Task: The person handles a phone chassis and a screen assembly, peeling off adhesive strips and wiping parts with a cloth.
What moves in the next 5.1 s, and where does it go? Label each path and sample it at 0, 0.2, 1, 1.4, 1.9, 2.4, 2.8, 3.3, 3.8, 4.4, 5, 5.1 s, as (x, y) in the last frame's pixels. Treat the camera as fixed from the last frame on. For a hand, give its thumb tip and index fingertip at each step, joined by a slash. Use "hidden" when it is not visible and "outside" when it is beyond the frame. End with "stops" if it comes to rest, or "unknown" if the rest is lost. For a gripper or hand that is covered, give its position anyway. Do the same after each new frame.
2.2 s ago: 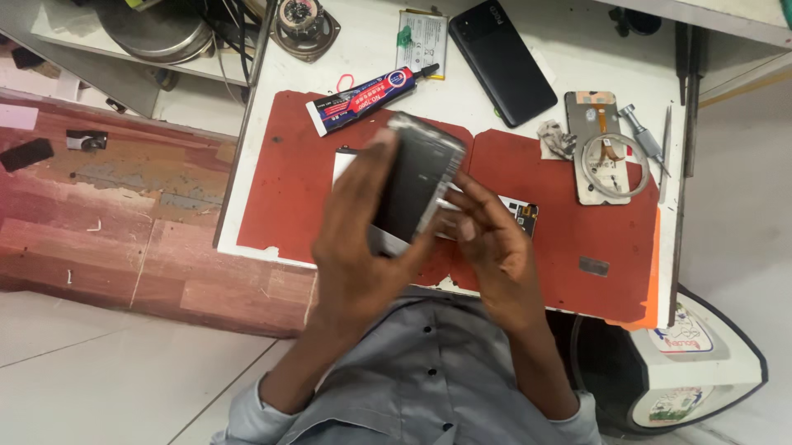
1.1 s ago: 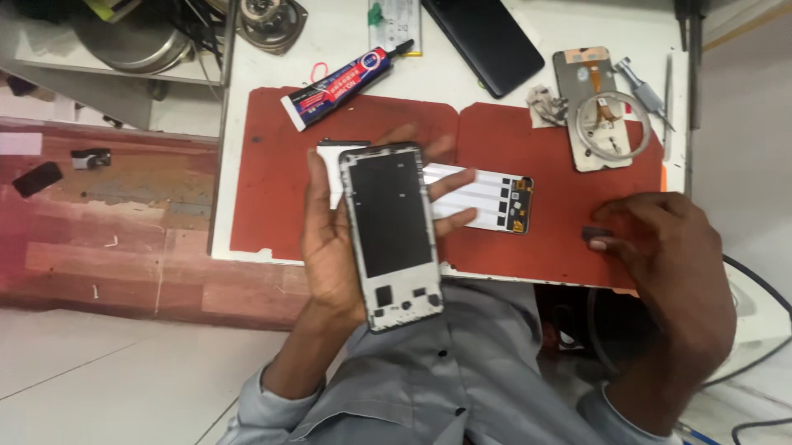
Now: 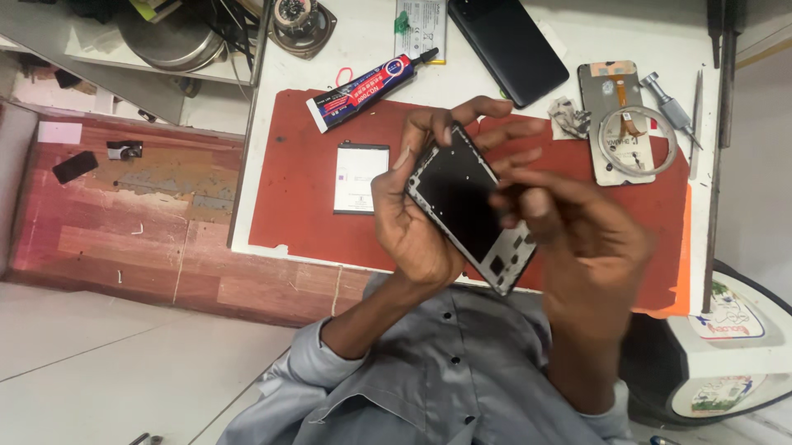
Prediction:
phone chassis frame: (473, 208) (459, 206) (452, 196) (452, 187) (466, 189) (471, 192) (475, 196) (475, 266) (469, 270) (466, 276) (459, 272) (459, 271)
small grey scraping blade: (502, 201) (491, 197) (449, 181) (435, 185) (441, 194) (444, 186) (439, 195) (447, 204) (448, 207) (449, 215) hidden hidden
left hand: (399, 141)/(451, 162) (395, 145)/(443, 169) (384, 159)/(465, 138) (379, 156)/(462, 175) (386, 148)/(462, 190) (388, 147)/(459, 194) (393, 144)/(469, 192) (425, 140)/(527, 183) (443, 128)/(478, 198) (458, 136)/(479, 202) (453, 125)/(478, 197) (460, 132)/(470, 197)
right hand: (533, 199)/(526, 178) (487, 201)/(482, 180) (454, 202)/(464, 176) (442, 207)/(452, 177) (458, 214)/(466, 189) (446, 215)/(455, 192) (449, 206)/(457, 182) (454, 219)/(463, 190) (457, 217)/(465, 191) (462, 227)/(467, 205) (457, 213)/(466, 193) (455, 210)/(457, 191)

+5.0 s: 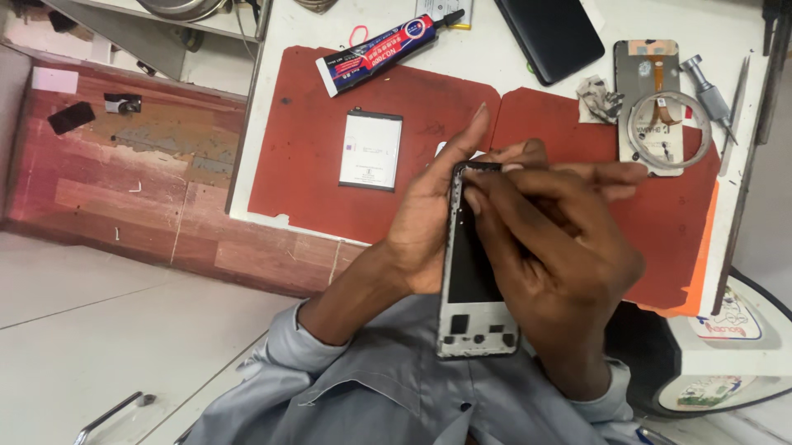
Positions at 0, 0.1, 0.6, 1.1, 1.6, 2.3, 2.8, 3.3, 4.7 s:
left hand: (480, 97)/(503, 181) (487, 104)/(494, 181) (488, 112)/(489, 180) (486, 136)/(497, 188) (487, 138)/(508, 191) (436, 102)/(612, 119) (434, 138)/(540, 170) (422, 119)/(586, 135) (454, 135)/(526, 189)
right hand: (477, 198)/(489, 175) (474, 194)/(479, 173) (471, 201)/(478, 181) (464, 197)/(475, 181) (467, 218)/(468, 204) (495, 187)/(525, 156) (492, 175)/(520, 146) (486, 186)/(500, 161) (486, 203)/(504, 179)

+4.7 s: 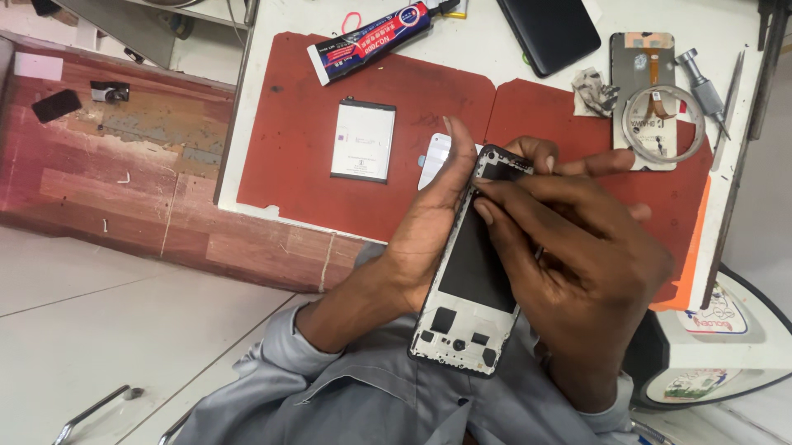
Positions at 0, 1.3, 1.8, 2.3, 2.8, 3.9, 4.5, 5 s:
phone chassis frame: (473, 262) (479, 242) (479, 241) (474, 229) (470, 220) (493, 177) stops
left hand: (452, 130)/(525, 186) (449, 88)/(500, 168) (497, 127)/(585, 139) (463, 106)/(490, 160) (452, 94)/(479, 144) (423, 102)/(567, 98) (422, 105)/(557, 99) (427, 107)/(560, 106)
right hand: (484, 201)/(504, 176) (464, 240)/(473, 211) (461, 244)/(472, 216) (450, 254)/(457, 225) (438, 311)/(430, 280) (459, 246)/(468, 217) (456, 245)/(461, 222) (450, 256)/(453, 230)

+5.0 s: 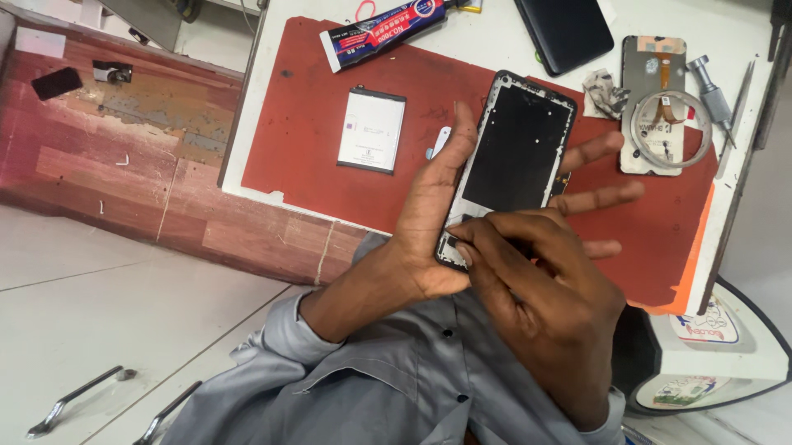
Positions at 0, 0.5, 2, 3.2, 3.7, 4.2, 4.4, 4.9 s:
left hand: (448, 96)/(581, 101) (454, 96)/(587, 101) (459, 95)/(584, 102) (476, 95)/(576, 121) (471, 109)/(571, 116) (480, 115)/(542, 118) (478, 117)/(538, 112) (475, 114)/(542, 125)
right hand: (463, 246)/(468, 220) (473, 241)/(478, 218) (465, 250)/(468, 230) (471, 261)/(465, 233) (469, 262)/(458, 238) (475, 262)/(463, 238) (473, 258)/(459, 237) (486, 256)/(460, 235)

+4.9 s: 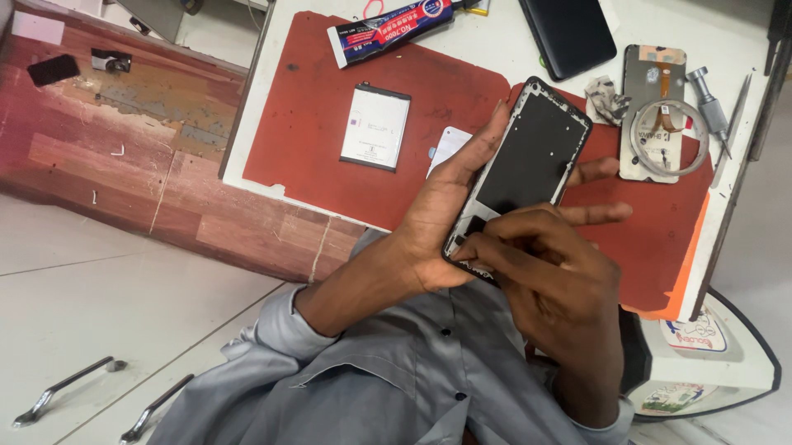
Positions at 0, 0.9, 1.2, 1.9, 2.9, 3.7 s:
phone chassis frame: (519, 179) (519, 177) (517, 177) (517, 181) (514, 181) (499, 166)
left hand: (493, 116)/(558, 129) (496, 110)/(558, 133) (492, 106)/(559, 83) (489, 118)/(546, 126) (480, 125)/(543, 151) (464, 78)/(583, 109)
right hand: (496, 257)/(473, 236) (473, 253)/(468, 234) (470, 253)/(465, 234) (475, 253)/(467, 235) (471, 250)/(461, 231) (688, 199)/(686, 187)

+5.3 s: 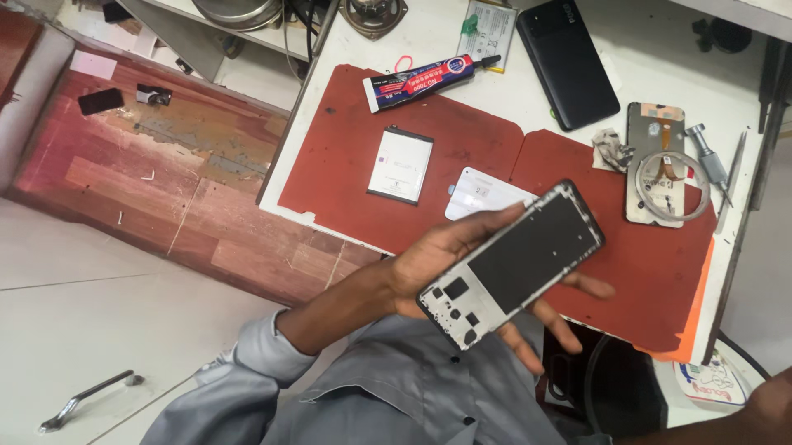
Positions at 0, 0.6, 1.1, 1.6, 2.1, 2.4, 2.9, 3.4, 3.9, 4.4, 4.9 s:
phone chassis frame: (511, 265) (506, 289) (497, 296) (496, 303) (530, 269) (574, 221) (555, 230) (552, 230) (548, 237) (547, 242) (554, 247)
left hand: (512, 203)/(579, 249) (517, 217)/(560, 297) (514, 226)/(557, 303) (516, 238)/(560, 221) (478, 187)/(530, 220) (504, 270)/(495, 154) (543, 289)/(510, 130) (546, 288)/(515, 130) (538, 294)/(535, 160) (543, 297)/(536, 156) (543, 298)/(534, 144)
right hand: outside (735, 239)/(691, 280) (629, 218)/(602, 216) (635, 231)/(577, 221) (628, 240)/(593, 251) (666, 230)/(628, 241) (676, 222)/(634, 224) (683, 227)/(698, 222) (548, 237)/(545, 228) (545, 235)/(550, 222) (524, 226)/(539, 200)

